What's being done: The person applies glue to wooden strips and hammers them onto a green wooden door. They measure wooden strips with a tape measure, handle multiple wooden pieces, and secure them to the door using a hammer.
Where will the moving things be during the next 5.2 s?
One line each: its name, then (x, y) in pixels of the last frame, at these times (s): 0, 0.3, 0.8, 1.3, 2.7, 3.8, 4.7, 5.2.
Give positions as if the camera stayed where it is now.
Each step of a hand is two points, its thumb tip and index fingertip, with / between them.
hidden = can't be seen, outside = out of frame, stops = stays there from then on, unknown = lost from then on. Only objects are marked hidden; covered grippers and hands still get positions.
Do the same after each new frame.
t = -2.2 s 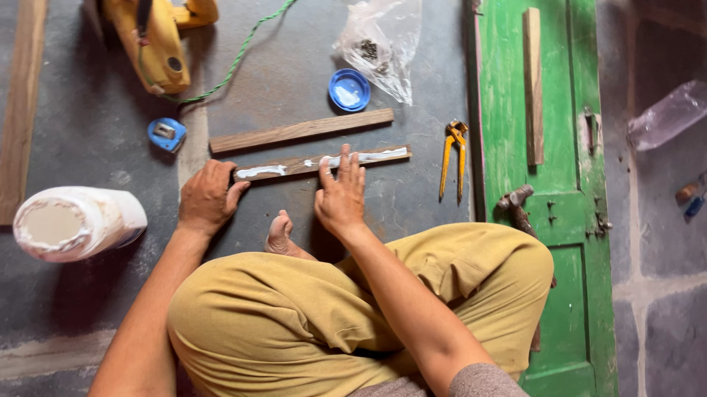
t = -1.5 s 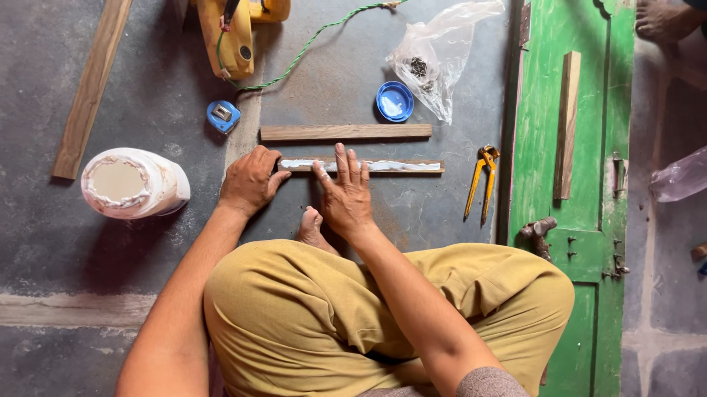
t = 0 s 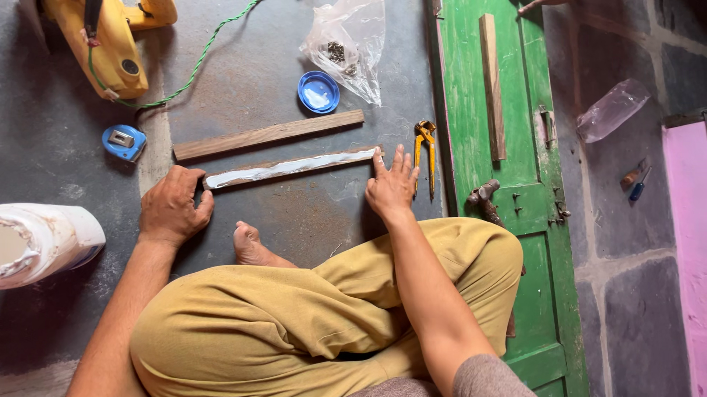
plain brown wooden strip: (270, 135) (270, 135) (270, 135) (270, 135) (284, 173) stops
glue-coated wooden strip: (292, 168) (295, 170) (294, 170) (296, 170) (289, 185) hidden hidden hidden
left hand: (208, 193)/(201, 177) (208, 196)/(202, 178) (209, 195)/(203, 179) (210, 197)/(204, 182) (202, 203)/(192, 183) (209, 208)/(202, 190) (198, 195)/(191, 198) (196, 198)/(191, 199)
right hand: (376, 181)/(378, 147) (377, 177)/(383, 146) (347, 189)/(356, 153) (335, 184)/(343, 153) (368, 159)/(365, 133) (373, 162)/(360, 136) (377, 158)/(391, 136) (373, 159)/(387, 137)

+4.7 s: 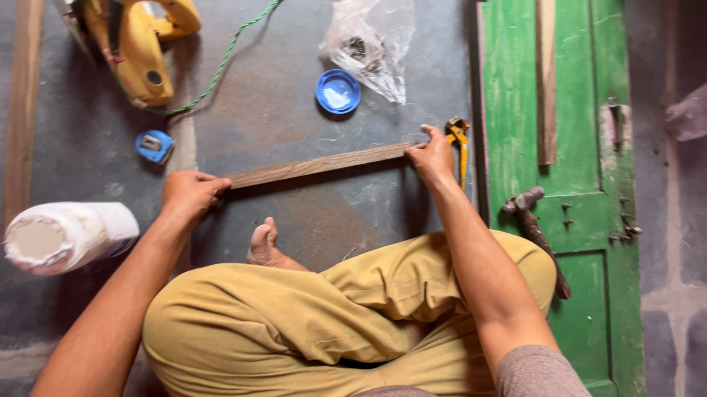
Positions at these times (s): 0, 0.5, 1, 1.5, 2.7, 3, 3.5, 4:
left hand: (227, 182)/(222, 184) (226, 184)/(223, 185) (226, 195)/(217, 174) (229, 184)/(223, 167) stops
right hand: (407, 149)/(423, 126) (401, 151)/(418, 127) (404, 152)/(387, 118) stops

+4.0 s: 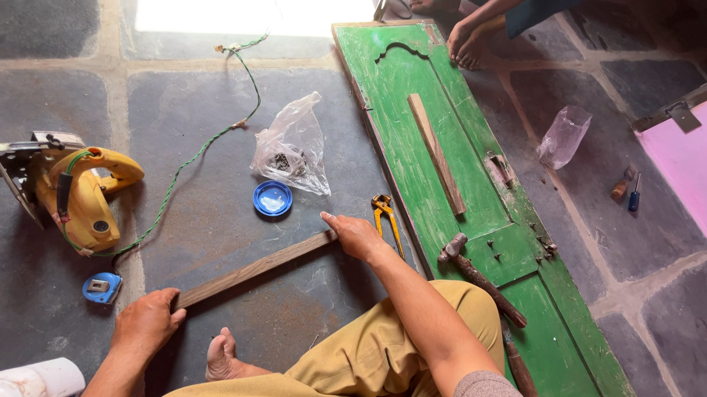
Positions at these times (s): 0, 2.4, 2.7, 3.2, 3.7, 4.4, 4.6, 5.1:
left hand: (183, 313)/(177, 292) (169, 297)/(161, 305) (165, 306)/(157, 312) (168, 305)/(163, 308) (171, 302)/(166, 307) (172, 304)/(163, 310) (171, 304)/(159, 311) (168, 303)/(154, 309)
right hand: (347, 231)/(323, 213) (331, 224)/(338, 202) stops

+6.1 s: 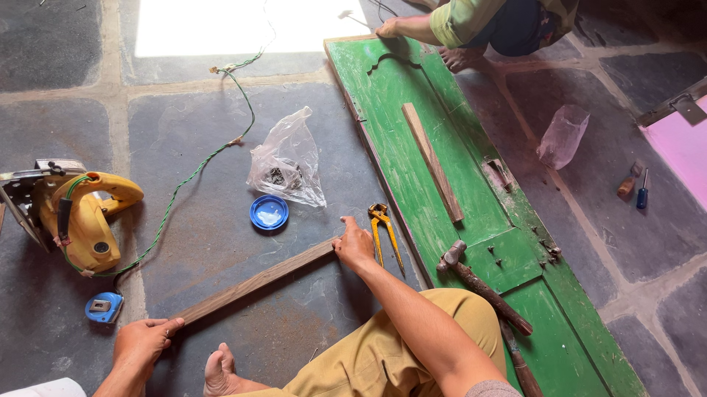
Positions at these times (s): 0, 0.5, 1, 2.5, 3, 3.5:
plain brown wooden strip: (258, 281) (258, 281) (251, 292) (341, 280) stops
right hand: (336, 242)/(344, 218) (334, 241)/(342, 218) (330, 245)/(337, 223) (357, 258)/(353, 231) (335, 230)/(326, 205) (317, 276)/(309, 237)

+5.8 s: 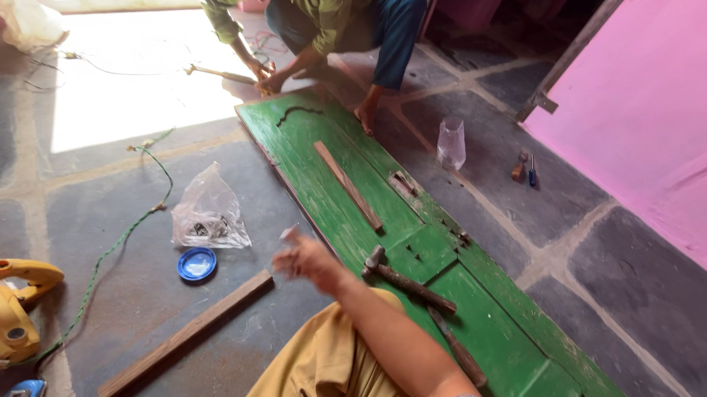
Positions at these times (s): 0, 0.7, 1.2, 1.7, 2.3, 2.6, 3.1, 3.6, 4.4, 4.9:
plain brown wooden strip: (188, 334) (188, 334) (188, 334) (188, 334) (175, 318) (185, 314) (186, 317) (193, 325) (203, 343) (200, 345)
hammer with dark wooden handle: (407, 285) (407, 285) (407, 285) (407, 285) (407, 285) (410, 273) (400, 232) (335, 254) (322, 259) (322, 259)
right hand: (291, 244)/(287, 236) (274, 241)/(278, 243) (266, 254)/(276, 242) (268, 259)/(277, 236) (387, 263)/(399, 235) (401, 280)/(412, 263) (377, 237)/(391, 227) (333, 257)/(335, 235) (273, 283)/(278, 264) (274, 286)/(277, 266)

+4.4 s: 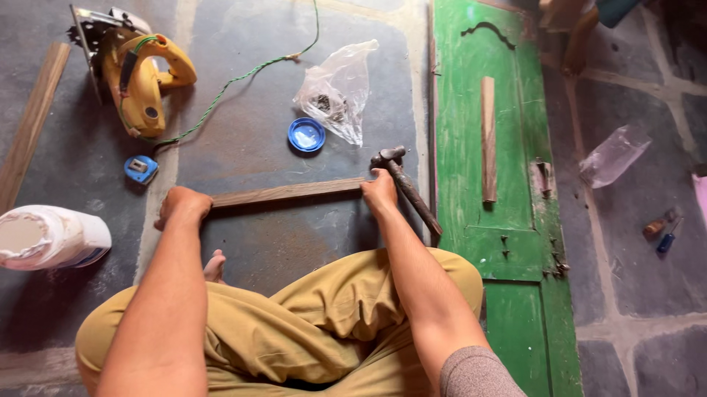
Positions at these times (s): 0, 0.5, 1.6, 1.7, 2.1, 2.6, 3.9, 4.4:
hammer with dark wooden handle: (408, 191) (408, 191) (408, 191) (408, 191) (408, 191) (408, 191) (384, 185) (428, 150)
left hand: (210, 203)/(189, 203) (207, 201)/(190, 211) (308, 109)/(307, 110) (325, 87)/(324, 88) (313, 86)/(311, 90) (321, 81)/(322, 68) (351, 164)/(349, 157) (349, 165)/(349, 159)
right hand: (363, 182)/(375, 169) (362, 185)/(374, 170) (414, 173)/(431, 147) (423, 167)/(443, 142) (430, 133)/(456, 105) (427, 144)/(456, 117) (397, 199)/(407, 184) (429, 159)/(437, 150)

